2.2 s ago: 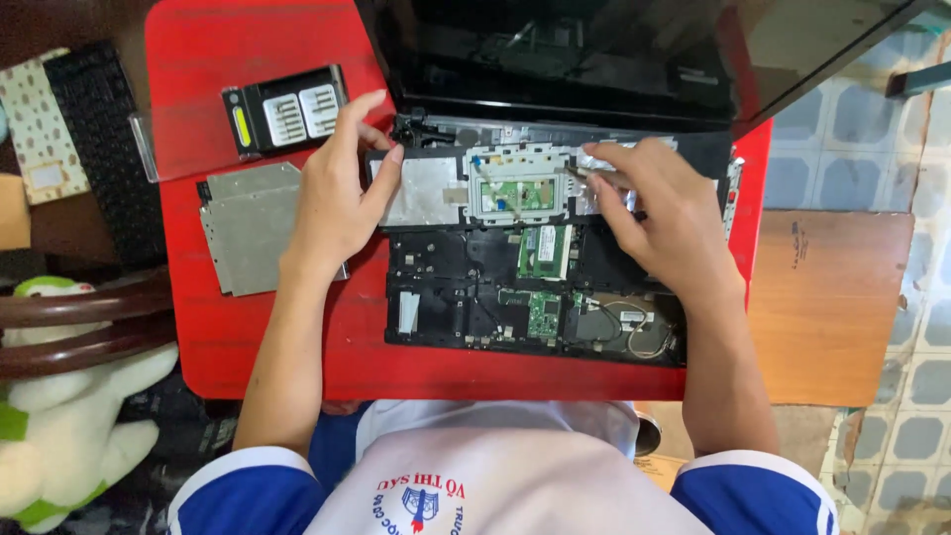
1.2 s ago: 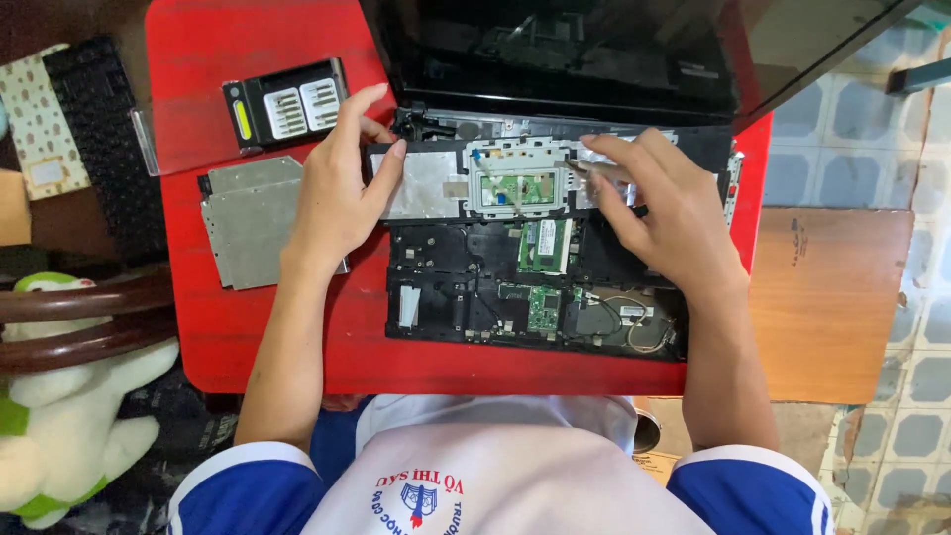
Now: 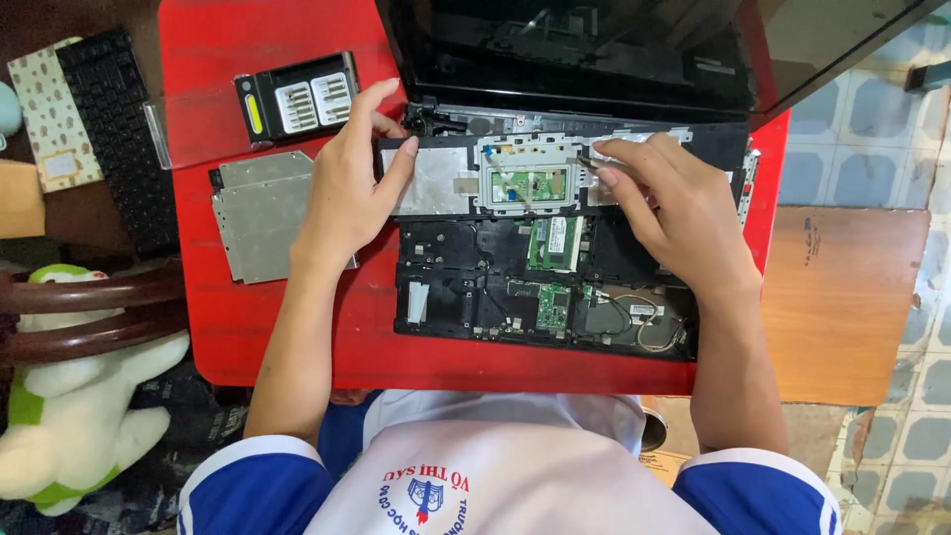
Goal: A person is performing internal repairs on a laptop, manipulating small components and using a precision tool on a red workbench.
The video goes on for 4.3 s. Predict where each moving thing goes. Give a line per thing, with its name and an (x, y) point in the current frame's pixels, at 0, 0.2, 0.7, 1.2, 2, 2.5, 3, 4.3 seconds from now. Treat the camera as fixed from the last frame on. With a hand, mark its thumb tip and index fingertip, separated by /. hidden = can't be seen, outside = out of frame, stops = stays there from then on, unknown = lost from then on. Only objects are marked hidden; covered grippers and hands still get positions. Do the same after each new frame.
white precision screwdriver: (612, 172) (613, 168) (608, 169) (614, 170) (643, 177) (476, 234) (435, 190) (442, 195)
left hand: (410, 142)/(394, 85) (410, 141)/(393, 83) (408, 141)/(393, 85) (410, 144)/(394, 87) (386, 135)/(381, 102) (465, 204)/(498, 220) (444, 168)/(467, 144) (447, 170)/(474, 147)
right hand: (608, 171)/(601, 148) (610, 167)/(604, 145) (615, 166)/(606, 146) (611, 167)/(608, 144) (634, 188)/(641, 135) (492, 299)/(522, 240) (529, 423)/(532, 393) (501, 397)/(494, 401)

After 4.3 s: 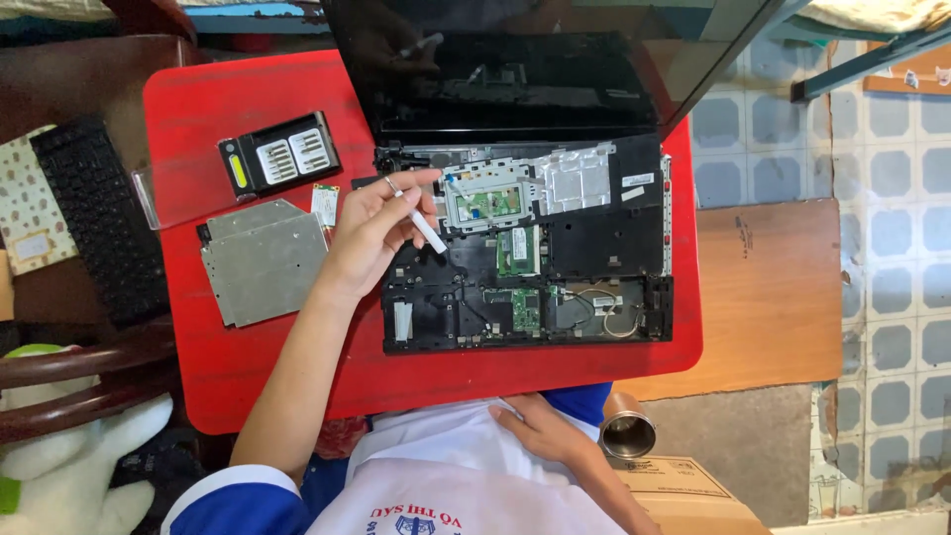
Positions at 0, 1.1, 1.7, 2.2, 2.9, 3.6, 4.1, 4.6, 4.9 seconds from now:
white precision screwdriver: (418, 218) (418, 224) (464, 210) (547, 219) (562, 199) (528, 205) (494, 213) (502, 215) (499, 222)
left hand: (419, 197)/(440, 176) (411, 197)/(440, 181) (439, 219)/(436, 168) (366, 164)/(369, 146) (382, 168)/(382, 146) (378, 165)/(379, 143) (388, 170)/(390, 146) stops
right hand: (493, 406)/(488, 413) (519, 331)/(515, 297) (486, 217)/(476, 202) (542, 217)/(545, 223) (557, 202)/(557, 202) (527, 208)/(524, 199) (512, 219)/(507, 223) (515, 217)/(504, 211) (513, 220)/(508, 221)

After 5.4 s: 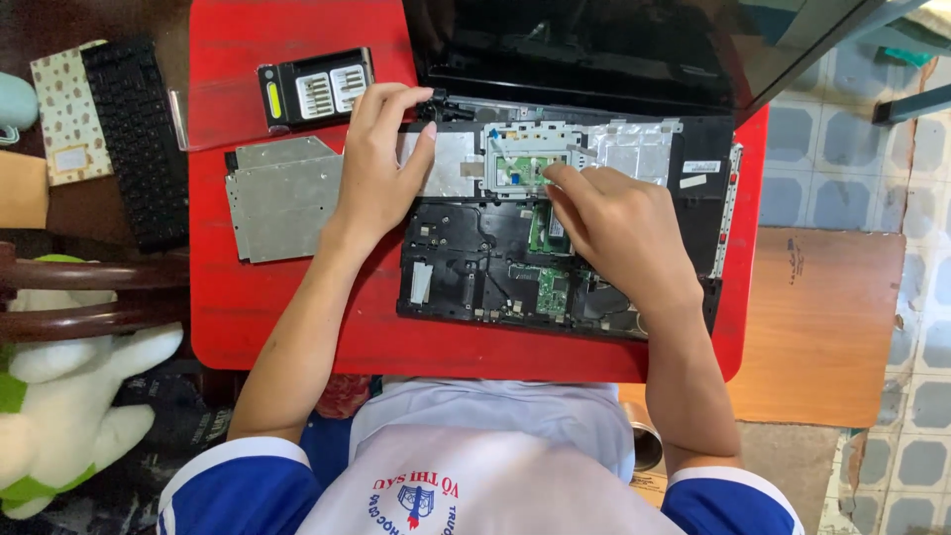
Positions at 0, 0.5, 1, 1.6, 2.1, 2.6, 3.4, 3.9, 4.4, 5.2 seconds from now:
white precision screwdriver: (541, 190) (544, 187) (555, 183) (564, 186) (566, 183) (539, 208) (441, 123) (445, 129) (445, 146) (445, 144)
laptop palm rest panel with touchpad: (559, 159) (560, 157) (555, 153) (560, 147) (559, 148) (552, 136) (551, 145) stops
left hand: (428, 124)/(430, 94) (429, 123)/(429, 93) (420, 114)/(421, 83) (434, 118)/(426, 81) (442, 125)/(433, 86) (509, 239)/(517, 176) (434, 126)/(428, 117) (433, 128)/(428, 117) (418, 121)/(388, 165) (434, 140)/(443, 123)
right hand: (557, 188)/(556, 178) (555, 187)/(562, 184) (560, 180)/(563, 172) (565, 178)/(563, 175) (562, 182)/(545, 147) (531, 204)/(521, 140) (614, 120)/(617, 98) (609, 124)/(611, 107) (604, 134)/(599, 115) (576, 174)/(555, 154)

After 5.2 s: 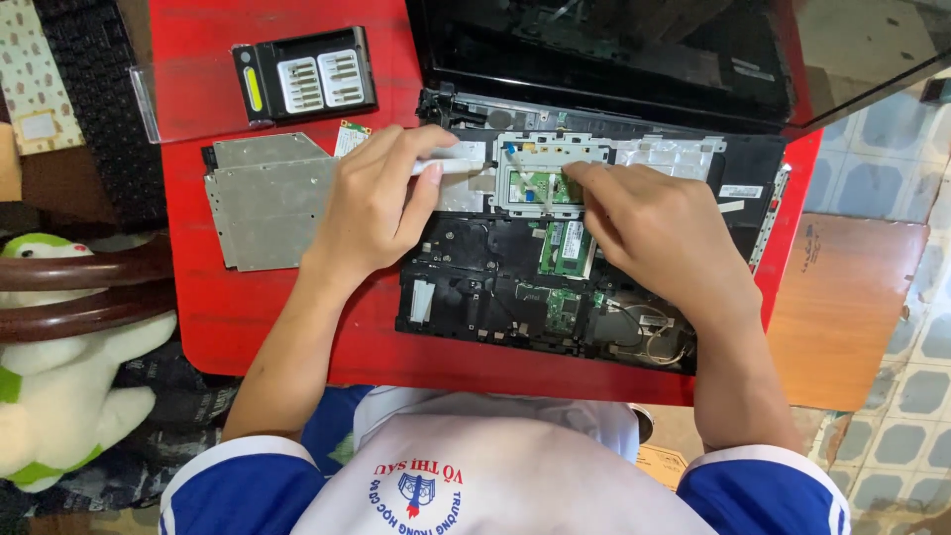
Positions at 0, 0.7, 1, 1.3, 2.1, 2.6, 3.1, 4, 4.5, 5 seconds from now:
left hand: (436, 164)/(447, 141) (450, 173)/(462, 146) (455, 161)/(448, 147) (449, 155)/(446, 159) (455, 175)/(457, 148) (445, 177)/(453, 139) (449, 176)/(448, 132) (451, 168)/(453, 160) stops
right hand: (596, 200)/(574, 174) (598, 208)/(573, 177) (590, 206)/(575, 178) (592, 207)/(573, 180) (587, 212)/(573, 176) stops

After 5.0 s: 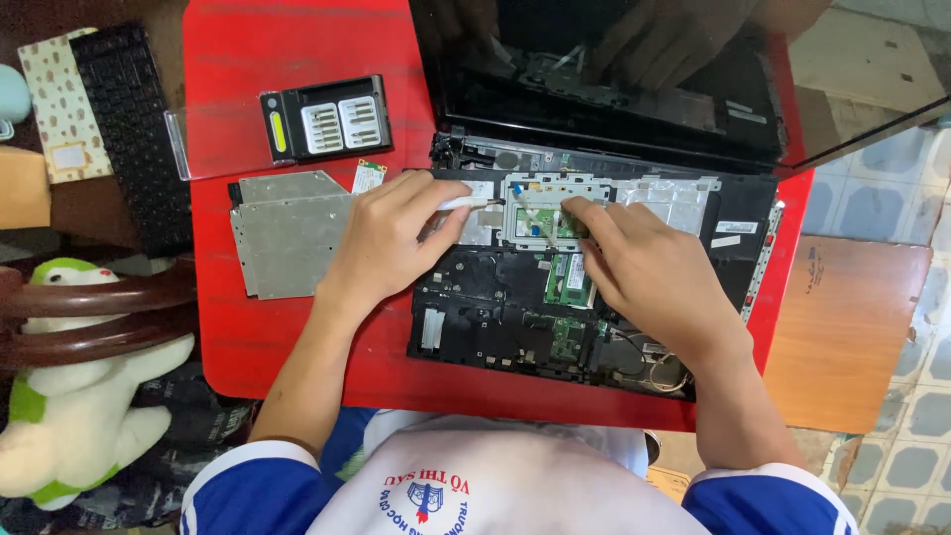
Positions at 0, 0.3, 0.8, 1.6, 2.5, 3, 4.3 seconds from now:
right hand: (584, 247)/(572, 206) (585, 247)/(571, 206) (583, 247)/(570, 209) (585, 246)/(568, 211) (585, 264)/(576, 219) (541, 471)/(559, 451) (506, 450)/(510, 459)

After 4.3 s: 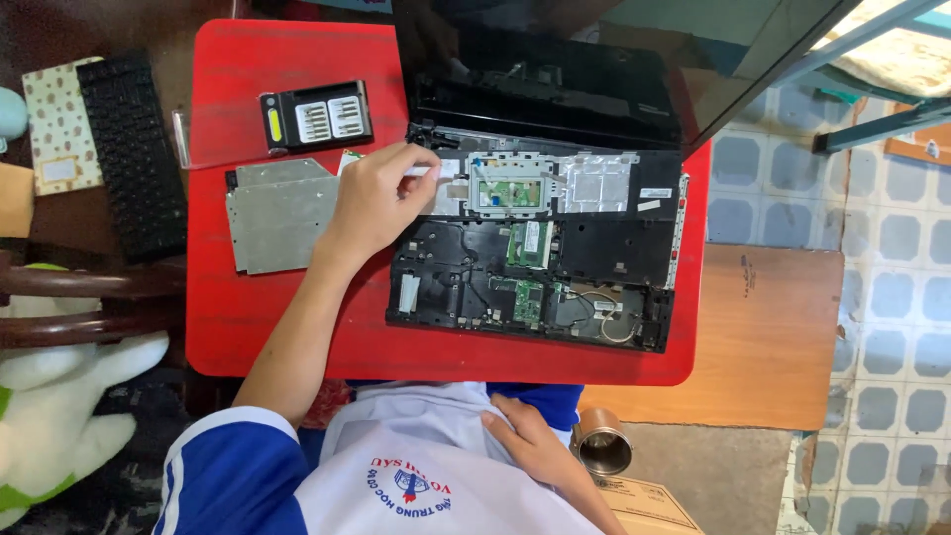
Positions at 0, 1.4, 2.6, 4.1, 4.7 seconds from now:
white precision screwdriver: (428, 171) (447, 204) (697, 134) (672, 147) (677, 154)
left hand: (435, 170)/(436, 172) (449, 184)/(453, 167) (400, 134)/(405, 138) (397, 133)/(409, 120) (396, 137)/(402, 117)
right hand: (482, 413)/(486, 425) (455, 216)/(467, 211) (694, 122)/(703, 157) (658, 144)/(672, 142) (660, 148)/(664, 141)

